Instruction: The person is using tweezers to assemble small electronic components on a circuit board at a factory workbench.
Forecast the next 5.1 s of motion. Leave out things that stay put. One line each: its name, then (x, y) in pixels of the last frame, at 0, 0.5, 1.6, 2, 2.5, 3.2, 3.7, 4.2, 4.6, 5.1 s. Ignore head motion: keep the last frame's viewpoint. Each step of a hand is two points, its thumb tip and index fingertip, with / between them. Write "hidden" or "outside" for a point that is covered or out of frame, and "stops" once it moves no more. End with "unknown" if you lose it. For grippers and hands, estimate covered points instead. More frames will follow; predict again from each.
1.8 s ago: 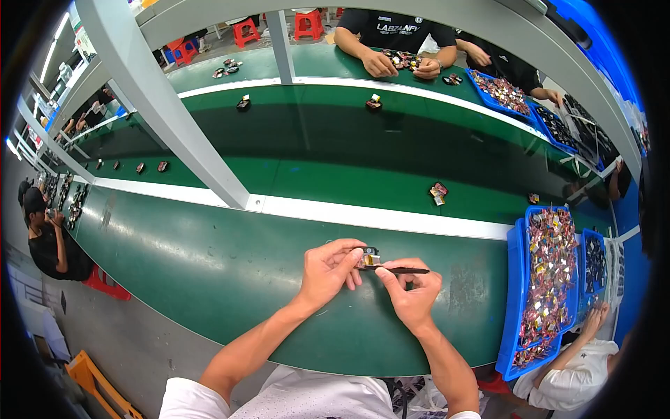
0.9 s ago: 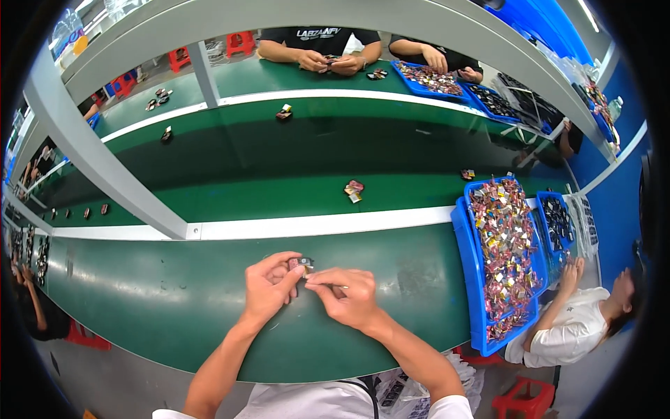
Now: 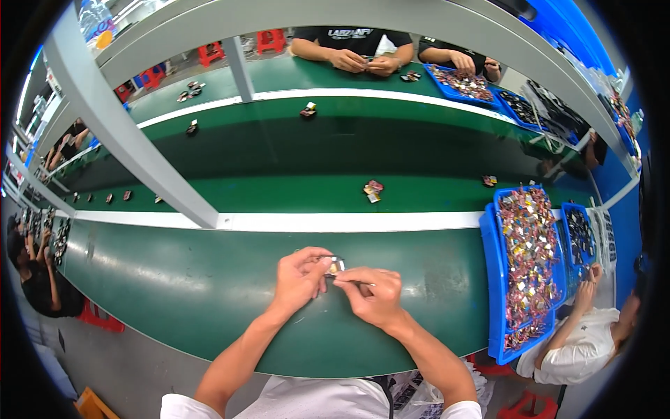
black tweezers: (355, 281) (352, 283) (361, 282) (367, 280) (377, 273) (388, 261) (391, 260) (391, 262) (389, 263) (395, 262)
small black circuit board module: (334, 266) (333, 268) (339, 266) (343, 265) (341, 261) (352, 266) (357, 266) (355, 266) (355, 269) (350, 263)
left hand: (329, 260)/(332, 257) (331, 266)/(333, 260) (328, 263)/(337, 250) (333, 265)/(339, 250) (330, 261)/(335, 246) (341, 270)/(346, 251) (346, 272)/(351, 251) (345, 271)/(350, 251) (343, 270)/(350, 253) (338, 261)/(345, 251)
right hand: (342, 279)/(342, 278) (338, 281)/(341, 280) (346, 279)/(348, 277) (351, 277)/(353, 275) (359, 273)/(363, 268) (370, 265)/(372, 259) (376, 261)/(377, 258) (375, 262)/(376, 260) (374, 265)/(375, 261) (378, 265)/(383, 259)

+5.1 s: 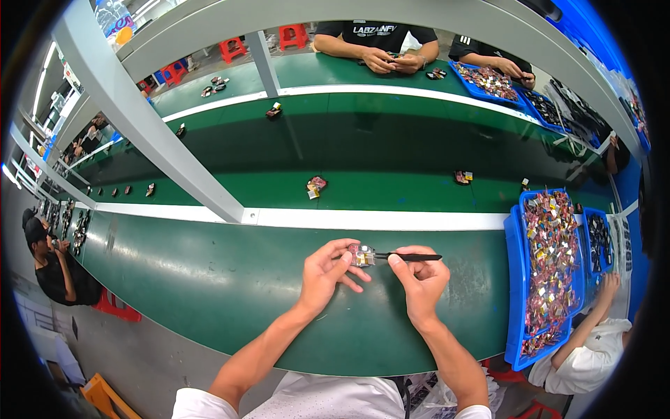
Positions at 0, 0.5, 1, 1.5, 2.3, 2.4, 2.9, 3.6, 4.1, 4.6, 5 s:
black tweezers: (408, 257) (395, 266) (395, 268) (399, 267) (400, 268) (400, 269) (400, 269) (395, 278) (395, 271) (394, 278) (389, 285)
left hand: (350, 253)/(358, 242) (346, 250)/(355, 243) (351, 254)/(360, 246) (355, 257)/(363, 245) (358, 263)/(364, 240) (358, 263)/(365, 240) (357, 265)/(364, 241) (357, 266)/(365, 245) (356, 262)/(363, 244) (356, 264)/(365, 247) (362, 265)/(366, 249)
right hand: (391, 258)/(396, 252) (380, 266)/(384, 263) (378, 267)/(383, 263) (382, 266)/(386, 262) (382, 266)/(388, 261) (383, 266)/(388, 262) (383, 266)/(388, 263) (378, 273)/(381, 271) (380, 270)/(385, 264) (375, 276)/(381, 271) (373, 280)/(373, 280)

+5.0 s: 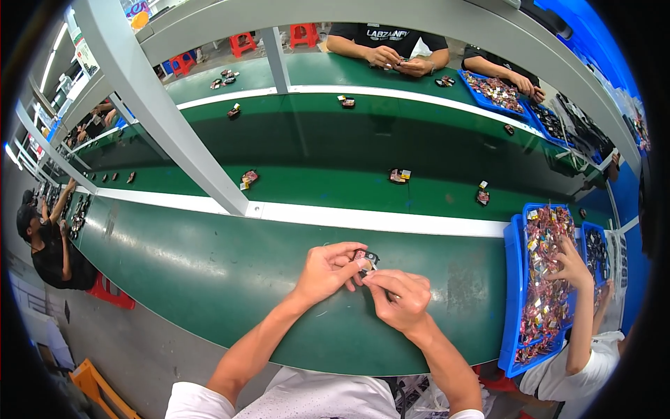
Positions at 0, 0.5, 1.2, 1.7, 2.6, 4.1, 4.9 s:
black tweezers: (387, 284) (387, 277) (401, 264) (377, 260) (381, 261) (396, 260) (402, 255)
small black circuit board module: (366, 262) (379, 267) (257, 171) stops
small black circuit board module: (249, 179) (249, 179) (249, 179) (221, 172) (243, 252) (366, 255) (369, 256)
left hand: (361, 262)/(366, 248) (365, 254)/(366, 249) (287, 242)/(285, 245) (221, 172)/(216, 169) (224, 242)/(224, 239) (359, 255)/(361, 248) (360, 257)/(365, 250)
right hand: (372, 278)/(372, 278) (377, 273)/(378, 272) (390, 261)/(399, 256) (369, 257)/(375, 253) (371, 261)/(377, 258) (382, 262)/(386, 257) (387, 261)/(390, 254)

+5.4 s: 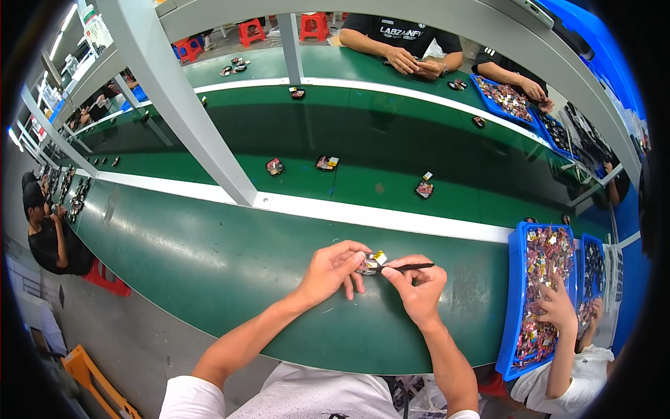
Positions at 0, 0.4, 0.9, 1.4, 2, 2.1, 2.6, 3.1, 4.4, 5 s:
black tweezers: (406, 267) (399, 276) (401, 270) (396, 278) (396, 286) (394, 284) (389, 284) (397, 264) (408, 264) (406, 266)
small black circuit board module: (371, 263) (370, 260) (367, 257) (369, 259) (376, 264) (377, 264) (378, 261) (309, 179) stops
small black circuit board module: (328, 163) (328, 163) (328, 163) (328, 163) (328, 163) (328, 163) (328, 163) hidden (368, 258) (370, 258)
left hand: (360, 255)/(369, 252) (359, 252)/(370, 248) (360, 253)/(368, 246) (360, 254)/(368, 250) (366, 262)/(372, 252) (366, 260)/(371, 250) (363, 248)/(365, 241) (292, 142)/(285, 142) (366, 254)/(366, 247) (366, 253)/(365, 245)
right hand: (386, 270)/(391, 265) (381, 272)/(385, 268) (384, 269)/(390, 264) (378, 275)/(385, 272) (379, 278)/(381, 278) (378, 275)/(381, 277) (376, 275)/(378, 274) (385, 263)/(393, 259) stops

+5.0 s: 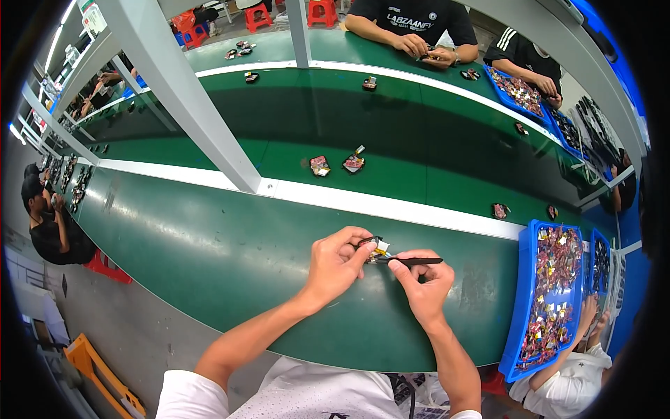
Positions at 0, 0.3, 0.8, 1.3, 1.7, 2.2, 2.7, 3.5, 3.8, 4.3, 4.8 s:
black tweezers: (412, 261) (413, 257) (416, 256) (416, 256) (418, 256) (415, 264) (417, 261) (407, 279) (419, 259) (416, 251) (418, 248)
small black circuit board module: (375, 249) (376, 250) (379, 251) (381, 251) (384, 253) (384, 260) (382, 258) (384, 259) (380, 224) (359, 167) (359, 167)
small black circuit board module: (354, 163) (354, 163) (354, 163) (354, 163) (354, 163) (354, 163) (354, 163) (354, 163) (354, 163) (344, 176) (333, 189)
left hand: (372, 245)/(370, 237) (372, 247)/(371, 237) (377, 249)/(375, 238) (376, 252)/(376, 238) (375, 250)/(378, 239) (375, 247)/(382, 243) (376, 249)/(382, 241) (376, 252)/(380, 243) (376, 212)/(376, 207) (287, 143)/(280, 140) (322, 183)/(315, 187)
right hand: (393, 262)/(399, 258) (396, 259)/(401, 254) (397, 260)/(401, 254) (400, 257)/(403, 252) (400, 256)/(405, 252) (396, 263)/(402, 261) (396, 263)/(401, 260) (388, 271)/(392, 270) (404, 256)/(410, 253) (402, 249)/(410, 243) (402, 250)/(409, 243)

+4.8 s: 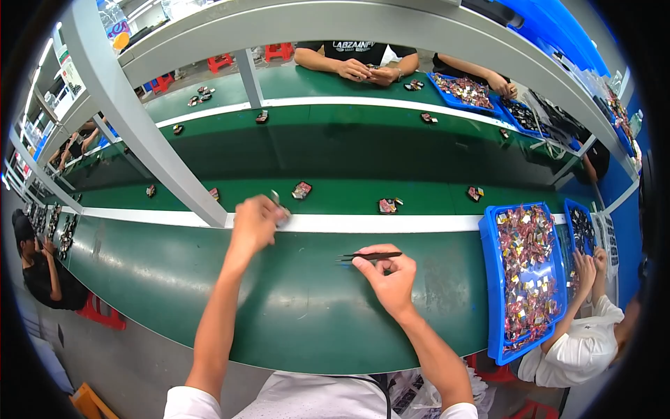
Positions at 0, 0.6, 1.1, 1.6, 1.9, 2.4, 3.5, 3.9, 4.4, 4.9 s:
black tweezers: (372, 256) (368, 265) (370, 264) (374, 261) (375, 260) (378, 261) (377, 277) (377, 278) (376, 276) (371, 284)
small black circuit board module: (277, 213) (305, 262) (305, 262) (311, 261) (318, 258) (325, 261) (324, 256) (321, 255) stops
left hand: (278, 211)/(274, 216) (323, 261)/(325, 257) (328, 264)/(329, 259) (329, 267)/(335, 258) (329, 268)/(337, 254) (329, 265)/(340, 255) (329, 260)/(341, 252) (330, 261)/(343, 251) stops
right hand: (357, 259)/(363, 252) (353, 271)/(358, 265) (353, 269)/(357, 264) (359, 267)/(362, 260) (359, 266)/(362, 262) (363, 267)/(366, 260) (356, 276)/(363, 272) (357, 277)/(363, 274) (357, 277)/(363, 271) (352, 281)/(356, 278)

